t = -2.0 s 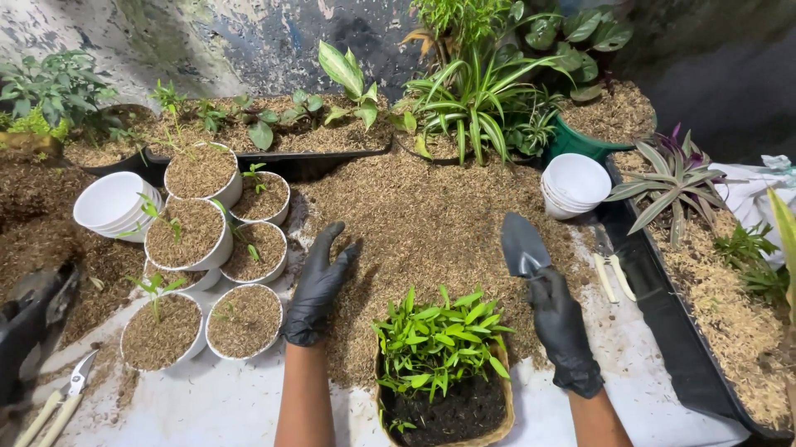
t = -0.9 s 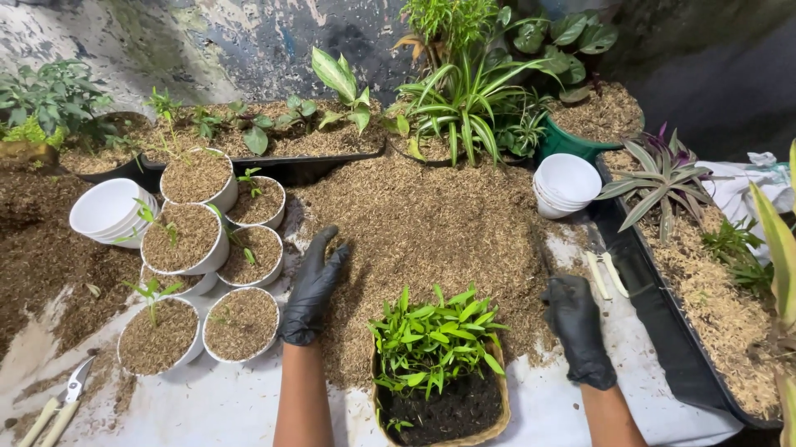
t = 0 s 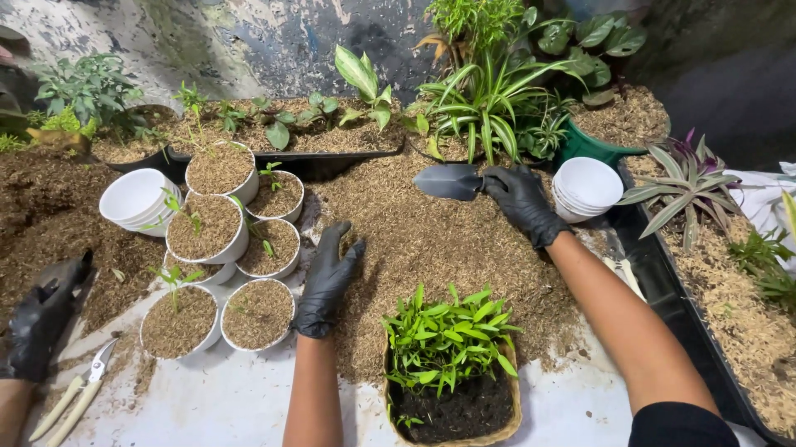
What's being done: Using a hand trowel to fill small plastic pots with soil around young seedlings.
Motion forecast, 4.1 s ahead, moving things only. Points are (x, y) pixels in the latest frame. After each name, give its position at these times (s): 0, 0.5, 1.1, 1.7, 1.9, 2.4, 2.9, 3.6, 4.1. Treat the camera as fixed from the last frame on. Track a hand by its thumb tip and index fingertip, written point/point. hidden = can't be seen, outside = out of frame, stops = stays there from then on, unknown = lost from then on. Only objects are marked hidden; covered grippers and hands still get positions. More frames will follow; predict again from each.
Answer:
small white plastic pot: (588, 185) (582, 183) (588, 185) (587, 185) (591, 176) (530, 175) (449, 246) stops
left hand: (367, 244)/(353, 221) (371, 246)/(357, 222) (365, 246)/(350, 223) (364, 246)/(349, 223) (364, 245)/(349, 224) (350, 231)/(357, 238) (416, 260)/(392, 211) (450, 289)/(427, 215) (446, 284)/(426, 214)
right hand: (489, 188)/(484, 174) (579, 188)/(575, 179) (590, 211)/(587, 199) (596, 217)/(589, 204) (597, 205)/(590, 193) (545, 216)/(546, 214) (477, 277)/(469, 267) (470, 244)/(447, 218) (495, 193)/(493, 181)

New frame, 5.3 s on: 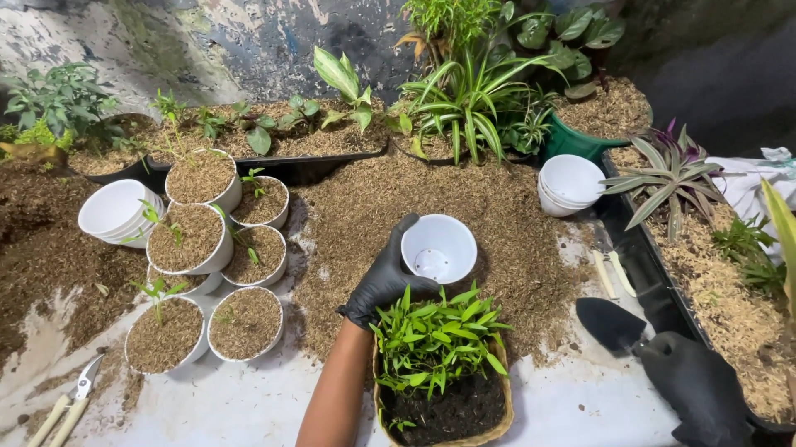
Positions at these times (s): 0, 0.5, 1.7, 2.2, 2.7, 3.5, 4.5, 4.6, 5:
dark metal hand trowel: (624, 334) (599, 306) (605, 300) (549, 278) (520, 246) (544, 258) (555, 258) (566, 283) (526, 270)
right hand: (639, 346)/(642, 368) (610, 321)/(612, 333) (624, 307)/(625, 317) (565, 281)/(567, 286) (545, 255)/(544, 246) (559, 261)/(559, 272) (580, 266)/(578, 270) (594, 286)/(588, 294) (534, 279)/(536, 280)

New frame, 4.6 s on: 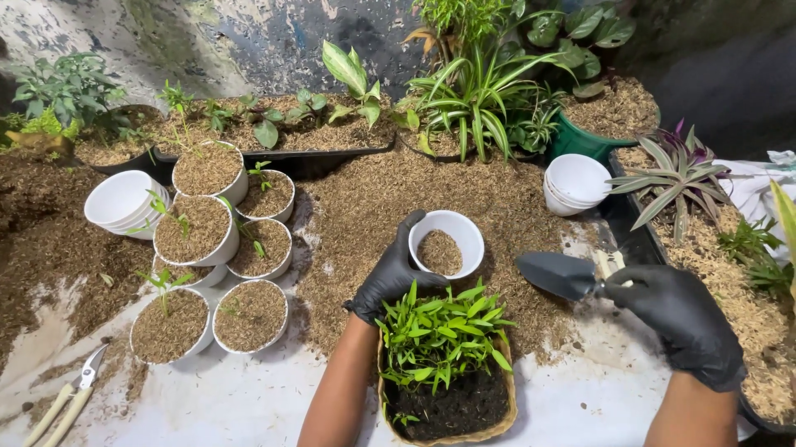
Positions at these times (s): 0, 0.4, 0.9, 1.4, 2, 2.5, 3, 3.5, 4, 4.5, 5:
dark metal hand trowel: (577, 281) (535, 267) (543, 250) (586, 270) (561, 256) (529, 234) (547, 205) (475, 214) (468, 214) (455, 218) (454, 206)
right hand: (605, 284)/(598, 293) (544, 277)/(545, 278) (567, 269)/(566, 256) (608, 280)/(608, 277) (579, 267)/(578, 261) (558, 251)/(559, 237) (553, 214)/(529, 216) (470, 220)/(478, 214) (469, 219)/(482, 228) (448, 223)/(466, 234) (448, 208)/(467, 221)

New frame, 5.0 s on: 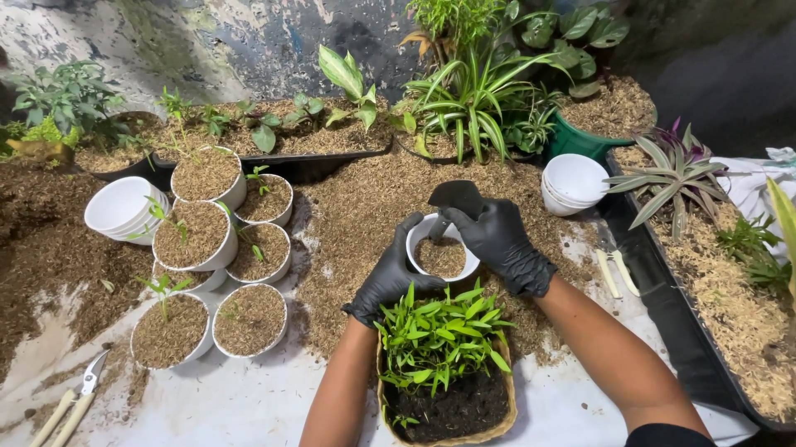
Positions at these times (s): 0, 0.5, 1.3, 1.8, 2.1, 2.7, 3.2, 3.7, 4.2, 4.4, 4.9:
dark metal hand trowel: (450, 207) (436, 220) (438, 249) (452, 237) (460, 231) (472, 216) (450, 226) (449, 217) (431, 231) (432, 241) (442, 252)
right hand: (445, 210)/(463, 222) (427, 226)/(442, 238) (426, 251)/(437, 254) (446, 242)/(459, 246) (457, 231)/(466, 237) (458, 213)/(471, 223) (440, 230)/(457, 242) (442, 217)/(457, 228) (420, 232)/(418, 228) (423, 240)/(419, 238) (432, 255)/(434, 252)

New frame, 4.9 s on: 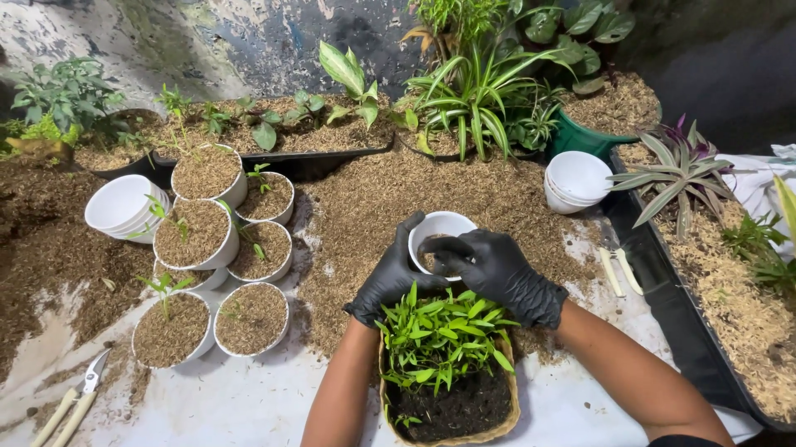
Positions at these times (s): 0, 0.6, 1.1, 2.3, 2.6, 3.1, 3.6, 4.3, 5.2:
dark metal hand trowel: (445, 252) (472, 237) (471, 228) (604, 312) (557, 290) (545, 255) (593, 283) (565, 262) (581, 277)
right hand: (435, 255)/(437, 252) (466, 238)/(464, 229) (463, 224)/(460, 220) (625, 321)/(627, 334) (571, 298)/(568, 297) (561, 272)/(558, 260) (613, 292)/(609, 291) (586, 286)/(571, 277) (595, 292)/(592, 282)

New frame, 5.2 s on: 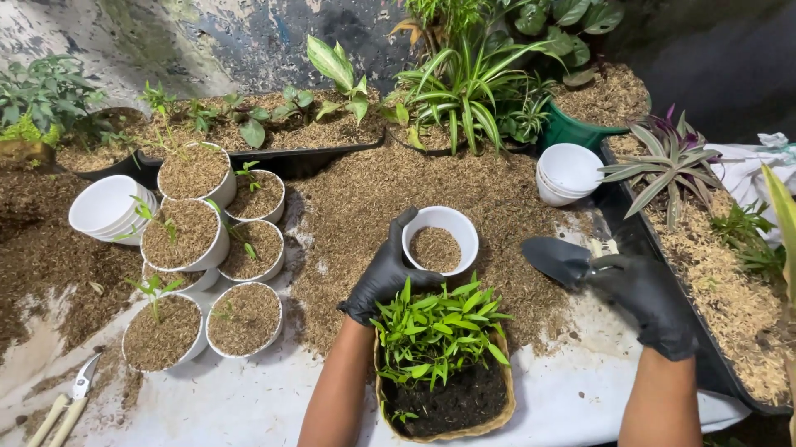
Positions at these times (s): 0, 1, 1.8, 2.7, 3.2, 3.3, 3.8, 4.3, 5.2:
dark metal hand trowel: (575, 268) (509, 231) (554, 236) (583, 256) (561, 266) (563, 265) (514, 236) (607, 280) (517, 220)
right hand: (589, 283)/(585, 273) (534, 239)/(531, 226) (558, 250)/(561, 238) (601, 262)/(595, 260) (569, 284)/(567, 264) (575, 280)/(572, 266) (538, 250)/(539, 231) (618, 293)/(617, 286) (541, 235)/(541, 213)

